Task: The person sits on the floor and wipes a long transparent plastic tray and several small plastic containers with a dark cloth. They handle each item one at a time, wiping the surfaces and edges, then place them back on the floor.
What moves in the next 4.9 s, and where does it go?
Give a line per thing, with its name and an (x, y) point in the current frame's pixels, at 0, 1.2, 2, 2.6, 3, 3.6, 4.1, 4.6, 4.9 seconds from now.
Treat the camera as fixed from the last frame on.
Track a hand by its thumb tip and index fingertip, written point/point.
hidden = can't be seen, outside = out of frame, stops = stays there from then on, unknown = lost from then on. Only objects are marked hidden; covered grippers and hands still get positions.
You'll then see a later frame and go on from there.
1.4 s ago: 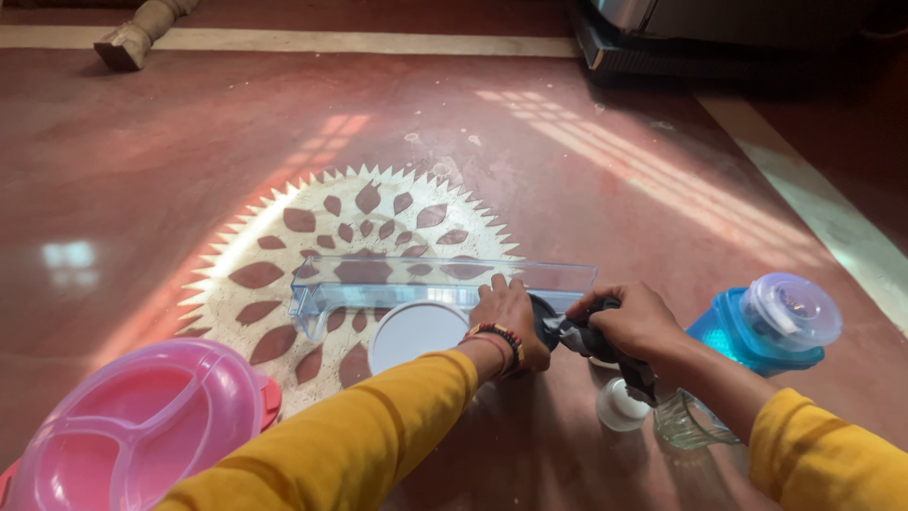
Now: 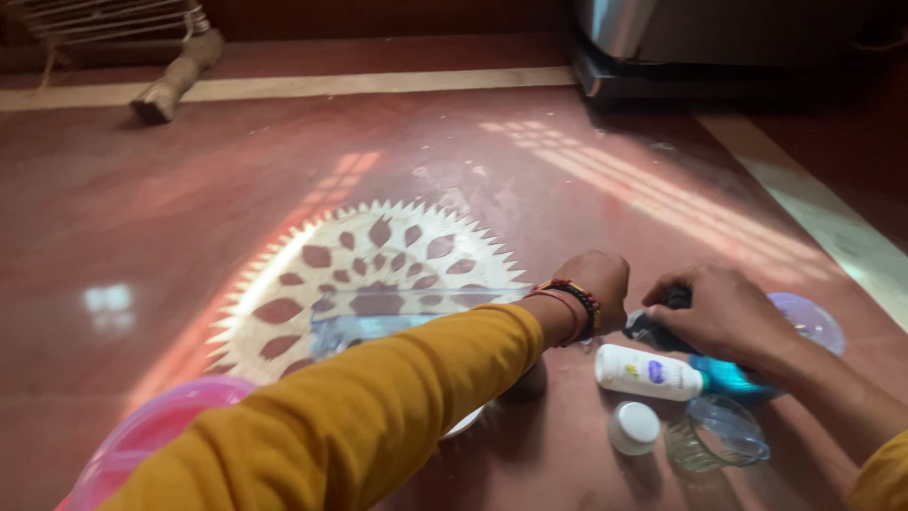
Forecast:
dark checkered cloth: (658, 324) (715, 351) (597, 296) (438, 289) (414, 339) (416, 349) (458, 317) (419, 345) (429, 341)
white bottle with green cap: (650, 373) (631, 356) (556, 293) (417, 315) (424, 317) (434, 321) (442, 323) (444, 332) (446, 336)
left hand: (612, 312)/(611, 296) (669, 363)/(667, 347) (553, 337)/(542, 267) (446, 352)/(412, 284) (439, 345)/(420, 295) (448, 361)/(428, 317) (459, 366)/(440, 319) (454, 334)/(439, 307) (461, 354)/(438, 320)
right hand: (653, 315)/(652, 302) (703, 345)/(708, 322) (599, 274)/(594, 247) (417, 247)/(419, 188) (392, 355)/(394, 253) (436, 337)/(386, 321) (458, 318)/(426, 295) (425, 365)/(390, 292) (437, 343)/(407, 293)

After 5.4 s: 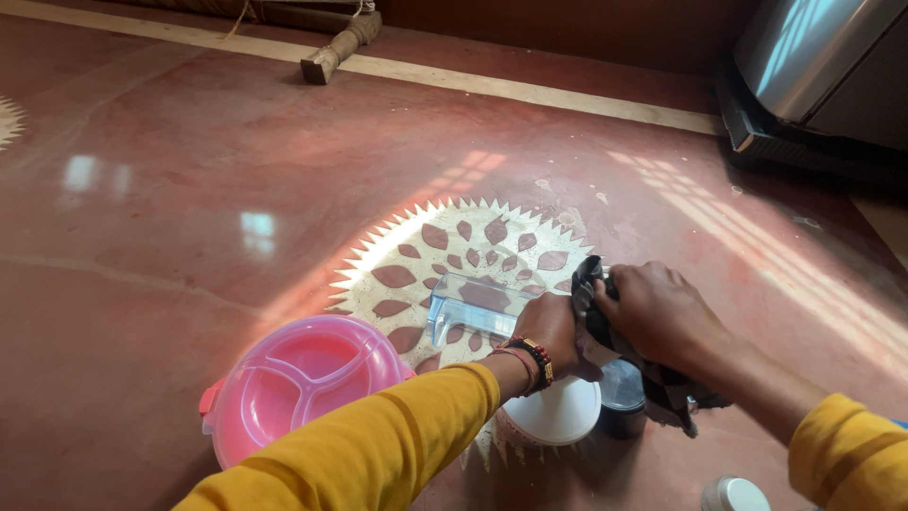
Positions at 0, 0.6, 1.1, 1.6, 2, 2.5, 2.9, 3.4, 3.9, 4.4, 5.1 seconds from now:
dark checkered cloth: (624, 341) (606, 327) (615, 338) (646, 305) (623, 322) (669, 370) (664, 358) (615, 311) (639, 361) (754, 378) (814, 424)
white bottle with green cap: (585, 348) (583, 344) (580, 345) (580, 326) (594, 309) (636, 336) (621, 315) (569, 273) (628, 270) (660, 288) (707, 412)
left hand: (598, 382)/(577, 334) (596, 372)/(582, 320) (593, 377)/(580, 331) (596, 360)/(574, 316) (609, 325)/(595, 309) (656, 358)/(653, 331) (656, 318)/(644, 303) (608, 252)/(604, 267) (663, 289)/(618, 238) (693, 318)/(651, 244) (736, 390)/(734, 361)
right hand: (593, 284)/(620, 298) (611, 327)/(594, 297) (617, 337)/(600, 319) (667, 307)/(643, 271) (628, 307)/(615, 299) (667, 296)/(638, 307) (659, 299)/(646, 306) (631, 316)/(621, 266) (661, 296)/(628, 307) (742, 306)/(727, 319) (780, 360)/(778, 352)

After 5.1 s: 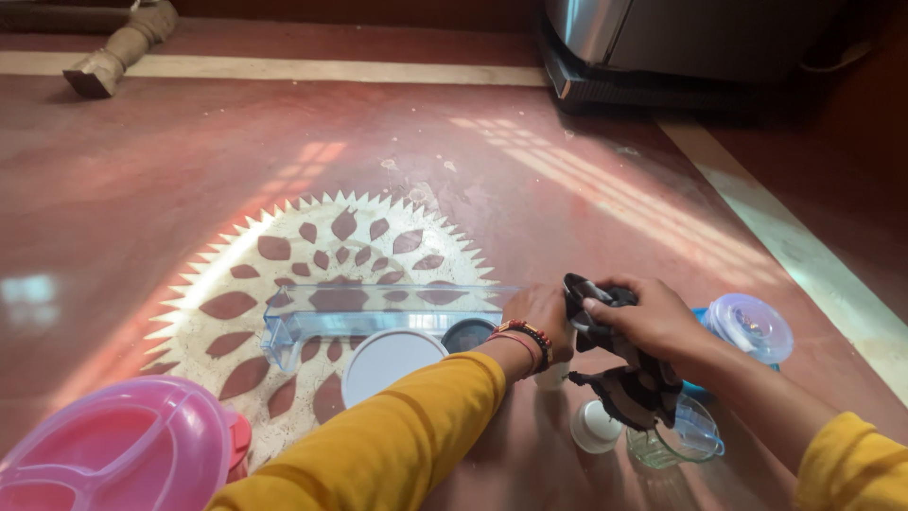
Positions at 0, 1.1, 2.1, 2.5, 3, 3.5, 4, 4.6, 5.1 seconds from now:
dark checkered cloth: (624, 355) (636, 366) (679, 316) (745, 379) (734, 410) (732, 397) (695, 334) (550, 313) (473, 314)
small clear plastic holder: (694, 427) (694, 427) (694, 427) (694, 427) (700, 434) (674, 406) (646, 377) (486, 322) (456, 307)
left hand: (564, 340)/(561, 311) (597, 340)/(578, 306) (639, 248)/(667, 271) (657, 385)/(659, 379) (685, 404)/(686, 391) (686, 401)/(683, 391) (659, 338)/(645, 355) (470, 296)/(483, 307) (451, 285)/(461, 293)
right hand: (590, 304)/(591, 294) (602, 309)/(597, 299) (651, 343)/(655, 284) (755, 413)/(747, 372) (736, 447)/(732, 386) (753, 426)/(732, 383) (673, 352)/(688, 341) (549, 289)/(552, 276) (473, 325)/(464, 295)

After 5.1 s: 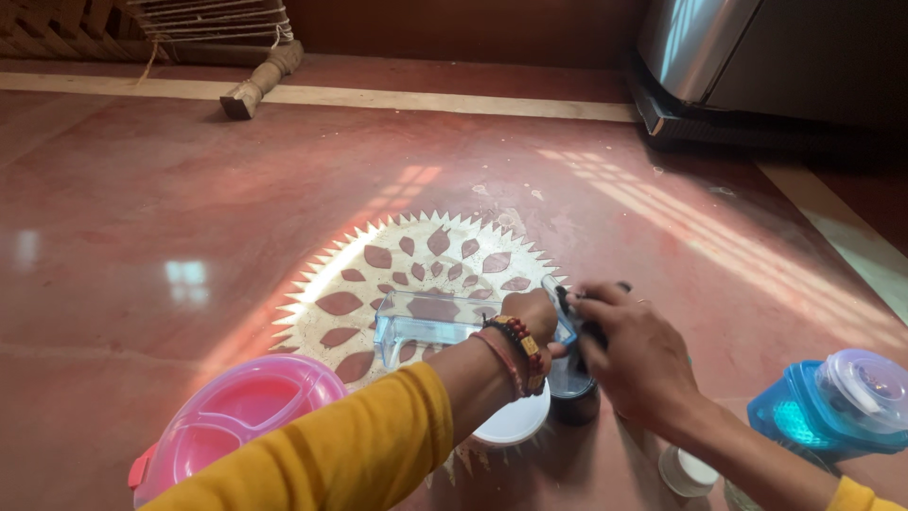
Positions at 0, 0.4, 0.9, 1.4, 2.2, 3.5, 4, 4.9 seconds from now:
dark checkered cloth: (585, 324) (604, 338) (571, 383) (630, 348) (620, 389) (595, 342) (598, 368) (605, 386)
small clear plastic holder: (562, 318) (583, 343) (554, 307) (564, 308) (583, 321) (568, 331) (567, 349) (563, 355)
left hand: (552, 299)/(560, 307) (579, 310)/(588, 313) (547, 297)/(551, 305) (568, 290)/(557, 295) (591, 345)/(569, 298) (557, 289)/(582, 319) (586, 321)/(606, 338) (570, 298)/(578, 324)
right hand: (586, 333)/(576, 305) (601, 318)/(593, 301) (572, 352)/(565, 338) (634, 313)/(628, 314) (596, 322)/(596, 354) (558, 356)/(574, 334) (559, 377)/(583, 363) (577, 394)/(572, 354)

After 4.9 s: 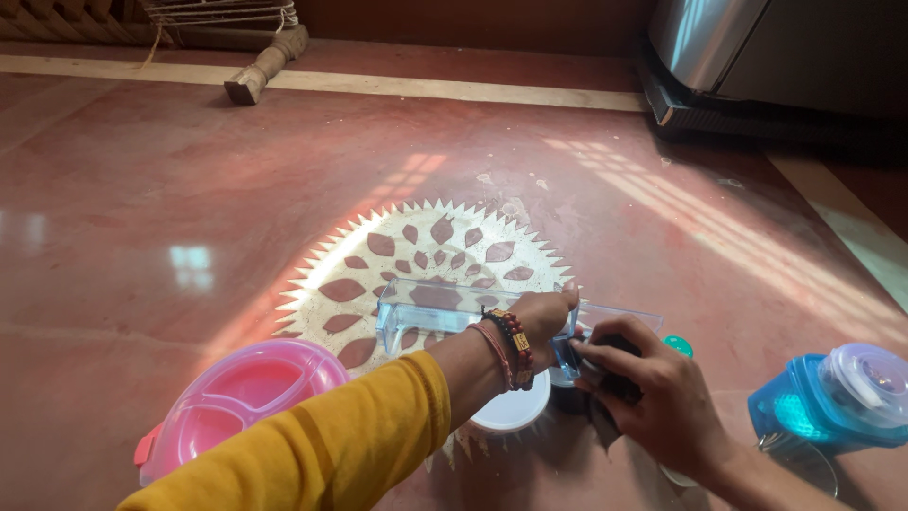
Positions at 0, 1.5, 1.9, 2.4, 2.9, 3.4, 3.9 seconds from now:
dark checkered cloth: (610, 376) (590, 335) (591, 330) (610, 368) (645, 359) (637, 367) (620, 342)
small clear plastic holder: (567, 345) (561, 328) (559, 313) (575, 355) (587, 359) (584, 390) (566, 409)
left hand: (574, 288)/(582, 315) (563, 300)/(571, 302) (564, 290)/(573, 290) (585, 330)/(595, 314) (586, 359)/(576, 313) (602, 374)/(585, 314) (592, 372)/(596, 335)
right hand: (582, 384)/(576, 344) (583, 324)/(582, 302) (579, 325)/(581, 298) (600, 331)/(591, 321) (638, 323)/(631, 323) (593, 368)/(587, 333) (597, 379)/(589, 356)

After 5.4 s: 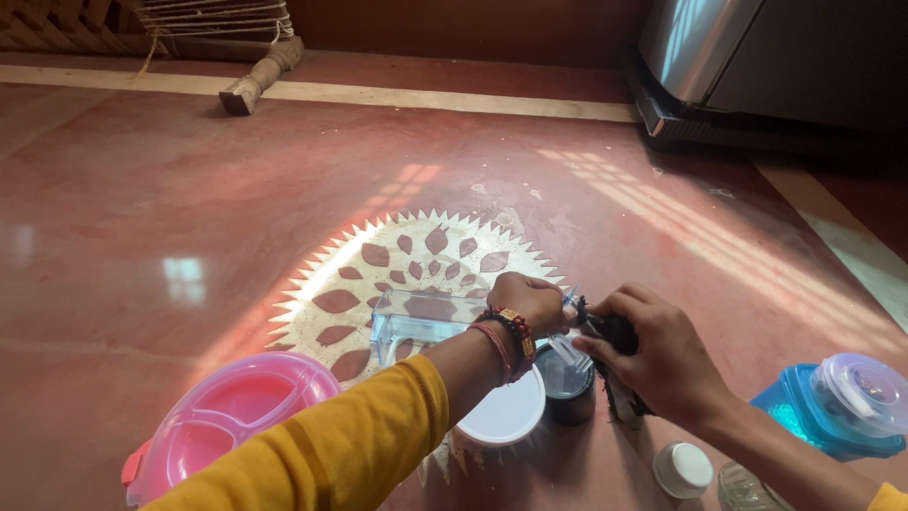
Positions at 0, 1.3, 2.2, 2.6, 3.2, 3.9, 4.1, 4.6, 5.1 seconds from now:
dark checkered cloth: (614, 352) (827, 408) (793, 455) (781, 450) (798, 428) outside outside outside (720, 296)
small clear plastic holder: (567, 338) (772, 347) (737, 424) (733, 421) (748, 412) stops
small round container with lilac lid: (861, 396) (861, 396) (861, 396) (861, 396) (861, 396) outside outside outside (718, 320)
left hand: (570, 306)/(564, 303) (724, 348)/(723, 323) (752, 361)/(733, 387) (747, 354)/(731, 383) (771, 337)/(752, 358) (864, 366)/(867, 341) (873, 407)/(868, 338) (880, 404)/(867, 337) (700, 359)/(679, 291)
right hand: (577, 343)/(598, 321) (760, 360)/(771, 360) (731, 400)/(746, 402) (722, 406)/(734, 409) (741, 367)/(735, 358) outside (907, 388)/outside outside (723, 327)/(704, 275)

